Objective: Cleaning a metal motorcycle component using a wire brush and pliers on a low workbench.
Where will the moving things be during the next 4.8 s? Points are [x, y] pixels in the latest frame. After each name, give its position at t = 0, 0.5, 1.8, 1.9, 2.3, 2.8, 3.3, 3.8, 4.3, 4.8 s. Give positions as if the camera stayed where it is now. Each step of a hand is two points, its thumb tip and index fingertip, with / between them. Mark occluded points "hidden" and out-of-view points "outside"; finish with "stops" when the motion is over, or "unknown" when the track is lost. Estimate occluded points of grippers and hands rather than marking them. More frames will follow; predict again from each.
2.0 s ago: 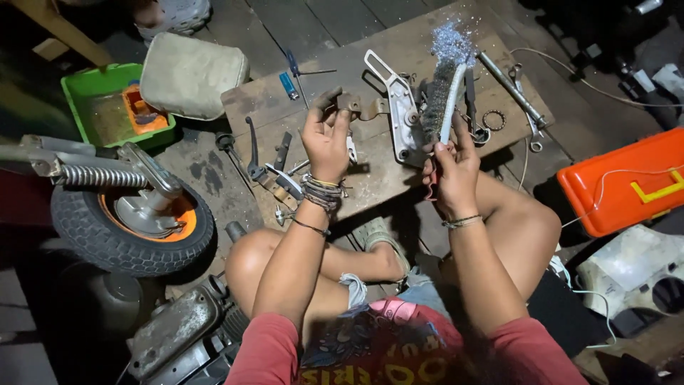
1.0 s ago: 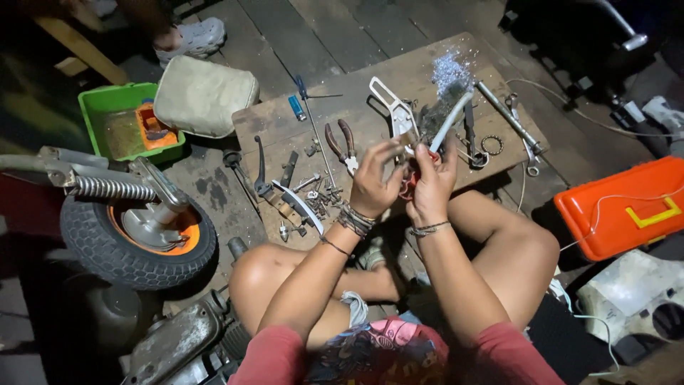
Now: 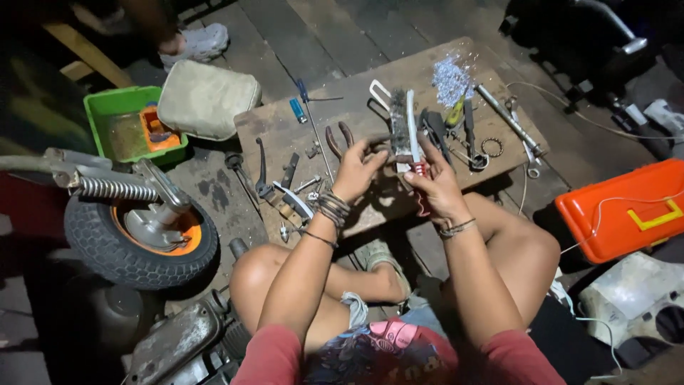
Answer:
wire brush with red handle: [410, 144] [407, 127] [393, 189] [390, 182] stops
small rusty bent metal bracket: [391, 156] [382, 143] [373, 171] [375, 173] [373, 175] hidden hidden hidden hidden hidden
left hand: [386, 151]/[385, 137] [368, 141]/[366, 125] [378, 177]/[373, 168] [379, 176]/[374, 169] [374, 178]/[372, 169] [376, 177]/[373, 167] [378, 177]/[374, 169] [379, 177]/[376, 170] [381, 175]/[377, 168] [378, 176]/[373, 171]
right hand: [407, 177]/[422, 135] [399, 162]/[421, 123] [401, 207]/[399, 184] [400, 195]/[399, 173] [399, 203]/[398, 180] [397, 201]/[398, 178] stops

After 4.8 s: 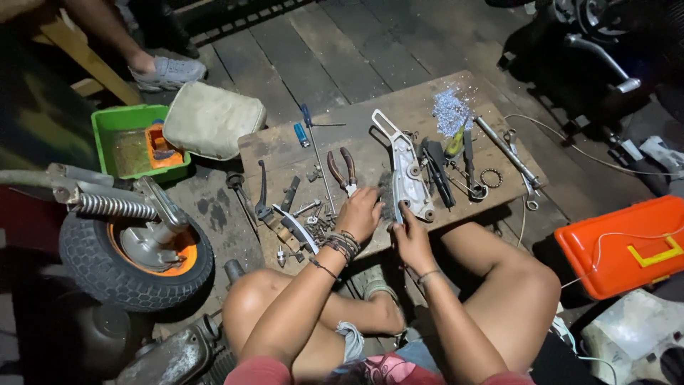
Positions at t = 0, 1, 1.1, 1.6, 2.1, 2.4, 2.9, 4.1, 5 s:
wire brush with red handle: [393, 207] [389, 207] [392, 206] [393, 202] [412, 203] [395, 211] [392, 210] [388, 200] [389, 207]
left hand: [383, 202]/[378, 197] [376, 199]/[374, 191] [376, 200]/[374, 192] [375, 199]/[369, 192] [361, 187]/[361, 174] [373, 202]/[371, 190] [377, 203]/[370, 196] [382, 205]/[375, 202] [385, 204]/[373, 200]
right hand: [398, 225]/[401, 201] [397, 223]/[400, 202] [398, 223]/[400, 201] [402, 222]/[402, 199] [419, 222]/[427, 198] [406, 233]/[406, 207] [397, 231]/[397, 206] [392, 219]/[395, 194] [394, 229]/[397, 203]

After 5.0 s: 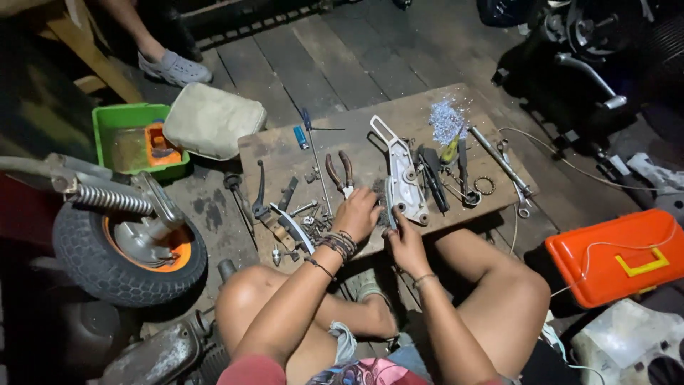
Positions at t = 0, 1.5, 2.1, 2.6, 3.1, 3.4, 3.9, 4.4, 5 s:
small rusty bent metal bracket: hidden hidden [375, 199] [366, 204] [356, 202] [357, 205] [366, 208] stops
left hand: [382, 208]/[371, 204] [376, 208]/[370, 203] [376, 207]/[368, 203] [367, 201]/[363, 194] [355, 201]/[354, 192] [360, 206]/[359, 196] [367, 215]/[364, 203] [366, 219]/[362, 205] [367, 220]/[362, 210]
right hand: [391, 233]/[395, 208] [392, 227]/[394, 204] [395, 232]/[396, 207] [400, 231]/[404, 206] [405, 240]/[407, 213] [401, 247]/[403, 220] [389, 230]/[392, 206] [387, 229]/[389, 206] [388, 248]/[389, 221]

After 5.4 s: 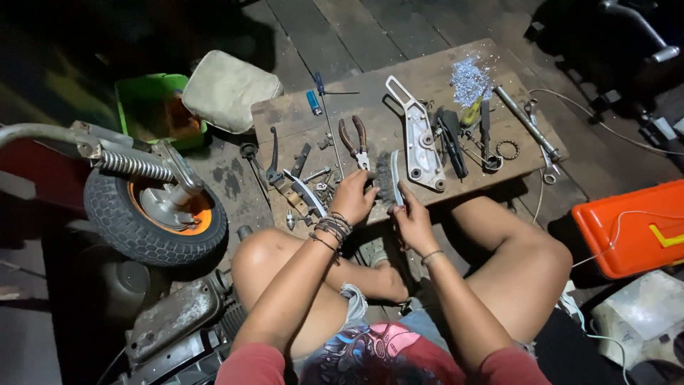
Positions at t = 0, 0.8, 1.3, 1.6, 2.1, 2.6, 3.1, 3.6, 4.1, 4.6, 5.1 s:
wire brush with red handle: [392, 187] [393, 192] [392, 185] [402, 181] [396, 173] [401, 181] [395, 180] [390, 177] [388, 178] [408, 191] [400, 179]
left hand: [375, 190]/[373, 180] [376, 189]/[373, 179] [375, 190]/[373, 180] [360, 170]/[358, 162] [370, 178]/[368, 168] [373, 187]/[367, 172] [370, 184]/[369, 182] stops
right hand: [396, 211]/[400, 185] [396, 216]/[400, 189] [396, 205]/[399, 180] [407, 203]/[411, 176] [400, 197]/[403, 172] [404, 212]/[407, 181] [407, 214]/[403, 181] [400, 209]/[396, 178] [398, 207]/[395, 177] [420, 218]/[416, 188] [409, 211]/[406, 180]

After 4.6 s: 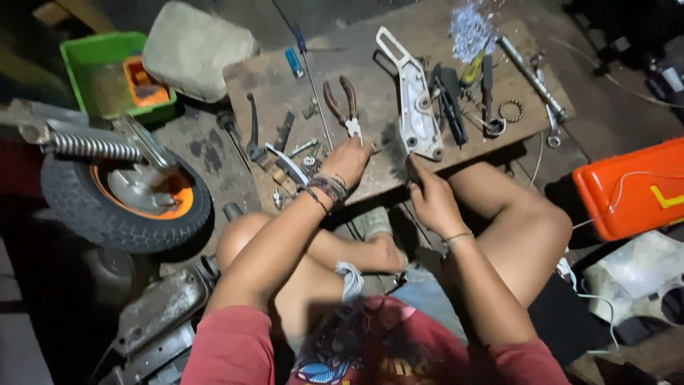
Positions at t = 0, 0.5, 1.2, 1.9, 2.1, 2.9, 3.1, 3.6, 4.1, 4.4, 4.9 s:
wire brush with red handle: [404, 160] [395, 148] [385, 136] [379, 138] [390, 152] [384, 145] [392, 156] [393, 151] [391, 140] [386, 144] [385, 143]
right hand: [416, 189]/[412, 157] [405, 182]/[401, 148] [392, 172]/[392, 140] [394, 175]/[389, 142] [404, 189]/[399, 154] [398, 183]/[394, 152] [404, 186]/[400, 156] [407, 168]/[417, 166] [399, 168]/[406, 139] [396, 178]/[395, 145] [395, 177]/[391, 143]

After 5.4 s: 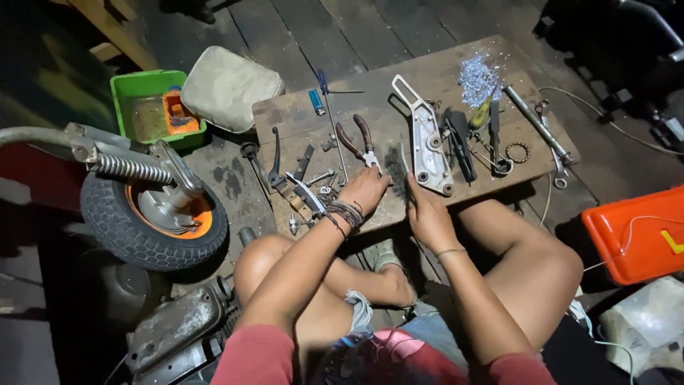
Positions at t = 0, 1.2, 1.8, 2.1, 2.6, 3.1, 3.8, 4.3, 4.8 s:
wire brush with red handle: [403, 176] [430, 176] [394, 153] [398, 156] [402, 157] stops
small rusty bent metal bracket: hidden [367, 138] [317, 98] [305, 101] [309, 95] [338, 97] [355, 107] [380, 128] [380, 128]
pliers with dark red handles: [359, 144] [372, 140] [362, 141] [362, 141] [357, 128] [351, 122] [426, 120] [461, 124] [459, 123]
left hand: [380, 181]/[381, 184] [369, 140]/[365, 137] [322, 106]/[326, 96] [307, 109]/[313, 100] [312, 98]/[317, 104] [330, 112]/[338, 109] [350, 121]/[354, 116] [377, 139]/[378, 135] [375, 138]/[371, 137]
right hand: [413, 204]/[409, 174] [436, 196]/[446, 170] [405, 178]/[405, 152] [403, 179]/[408, 159] [378, 147]/[385, 135] [363, 149]/[370, 133] [426, 143]/[440, 130] [458, 154]/[473, 142] [454, 149]/[471, 138]

